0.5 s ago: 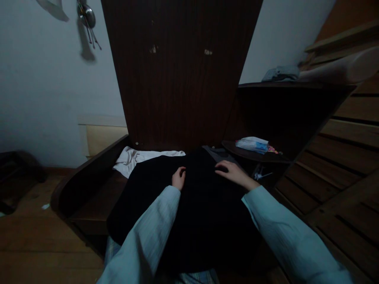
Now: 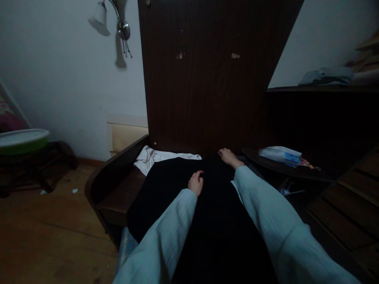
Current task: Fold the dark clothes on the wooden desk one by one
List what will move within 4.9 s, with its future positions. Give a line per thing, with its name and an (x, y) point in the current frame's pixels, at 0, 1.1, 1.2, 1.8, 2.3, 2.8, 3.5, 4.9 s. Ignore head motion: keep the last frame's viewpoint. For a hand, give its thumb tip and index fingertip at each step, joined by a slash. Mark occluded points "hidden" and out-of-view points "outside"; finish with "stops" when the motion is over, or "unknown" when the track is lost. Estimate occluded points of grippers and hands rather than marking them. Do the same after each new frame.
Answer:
black garment with pink print: (204, 213) (190, 219) (190, 219) (204, 207) (216, 209) (191, 224) (194, 219) (190, 221)
left hand: (200, 178)/(203, 173) (153, 188)/(148, 184) (144, 193)/(137, 192) (147, 197)/(142, 196) (136, 234)/(134, 232) (156, 229)/(159, 213) (175, 256)/(186, 235) (172, 210)/(172, 196)
right hand: (220, 155)/(217, 155) (201, 161)/(201, 160) (189, 162)/(189, 163) (145, 176)/(150, 175) (155, 163)/(152, 165) (171, 159)/(170, 160) (179, 166)/(180, 163) (177, 166)/(178, 157)

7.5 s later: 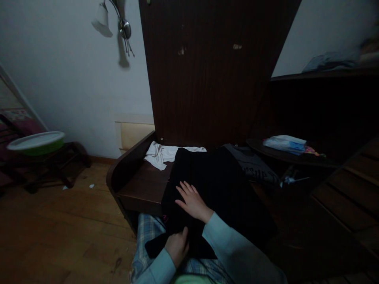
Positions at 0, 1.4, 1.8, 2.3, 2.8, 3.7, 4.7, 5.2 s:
black garment with pink print: (214, 200) (212, 203) (207, 206) (200, 206) (203, 206) (199, 202) stops
left hand: (185, 244)/(187, 233) (194, 196)/(191, 184) (194, 196)/(191, 184) (198, 188)/(197, 174) (209, 174)/(206, 169) (205, 165)/(206, 156) (204, 163)/(200, 161) (201, 162)/(197, 161)
right hand: (176, 201)/(176, 188) (220, 158)/(221, 157) (194, 170)/(196, 172) (220, 179)/(219, 177) (252, 221)/(255, 222) (201, 240)/(189, 232) (225, 209)/(225, 211) (220, 202)/(224, 206)

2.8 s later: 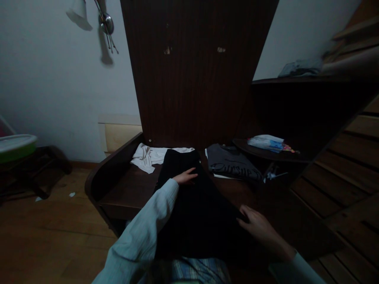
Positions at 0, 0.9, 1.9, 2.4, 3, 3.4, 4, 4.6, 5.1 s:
left hand: (198, 176)/(195, 170) (193, 167)/(195, 157) (193, 164)/(189, 162) (190, 163)/(187, 163) (193, 168)/(191, 170) (198, 196)/(195, 193) (194, 200)/(188, 188) (194, 203)/(188, 186) (187, 201)/(190, 197)
right hand: (239, 219)/(242, 220) (190, 245)/(178, 238) (213, 210)/(214, 212) (208, 203)/(212, 207) (213, 210)/(219, 216) (213, 216)/(218, 221) (220, 216)/(218, 218) (223, 215)/(223, 219) (220, 218)/(220, 221)

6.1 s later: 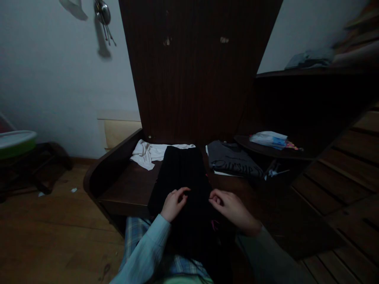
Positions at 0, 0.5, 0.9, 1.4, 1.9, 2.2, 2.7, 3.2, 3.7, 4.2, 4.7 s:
black garment with pink print: (189, 207) (190, 203) (188, 203) (187, 204) (188, 202) (189, 200) (189, 200) (189, 199) (183, 202) stops
left hand: (186, 196)/(190, 190) (185, 196)/(189, 197) (180, 197)/(181, 198) (178, 203)/(179, 205) (182, 205)/(185, 202) (181, 206)/(186, 203) (181, 206)/(184, 207) (182, 206)/(185, 208) (170, 182)/(172, 175) (168, 183)/(168, 174) (167, 183)/(167, 174)
right hand: (212, 198)/(211, 200) (184, 159)/(184, 154) (178, 158)/(180, 163) (177, 162)/(180, 162) (182, 158)/(182, 159) (180, 152)/(179, 154) (181, 152)/(179, 151) (183, 155)/(181, 153) (182, 158)/(180, 153) (184, 158)/(184, 153) (180, 159)/(180, 155)

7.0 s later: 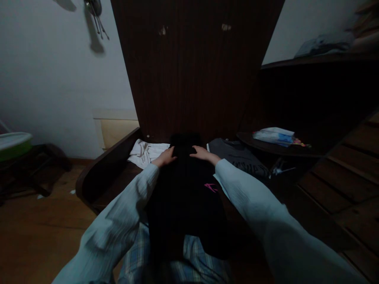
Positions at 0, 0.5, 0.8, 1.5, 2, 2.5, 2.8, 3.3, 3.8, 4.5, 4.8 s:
black garment with pink print: (186, 193) (186, 196) (187, 196) (187, 199) (185, 202) (184, 188) (183, 195) stops
left hand: (175, 159)/(175, 148) (171, 195)/(168, 193) (174, 209)/(171, 209) (170, 200)/(172, 200) (172, 219)/(177, 214) (176, 215)/(176, 217) (208, 246)/(212, 226) (191, 236)/(199, 228) (150, 205)/(150, 199) (157, 190)/(155, 183) (157, 200)/(158, 184)
right hand: (190, 156)/(191, 149) (188, 183)/(186, 184) (180, 179)/(184, 180) (177, 173)/(179, 174) (177, 188)/(179, 184) (172, 206)/(181, 202) (164, 199)/(175, 195) (166, 196)/(178, 193) unknown

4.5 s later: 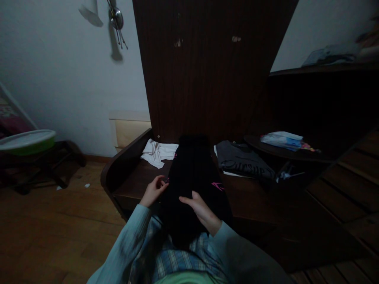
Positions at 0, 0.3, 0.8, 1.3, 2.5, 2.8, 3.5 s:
left hand: (168, 184)/(166, 179) (169, 193)/(168, 179) (166, 191)/(167, 185) (165, 189)/(167, 185) (162, 204)/(161, 198) (164, 200)/(164, 187) (163, 197)/(160, 187)
right hand: (180, 198)/(180, 191) (179, 196)/(182, 201) (182, 197)/(182, 196) (188, 193)/(190, 185) (187, 203)/(183, 195) (189, 203)/(185, 198) (190, 201)/(185, 195)

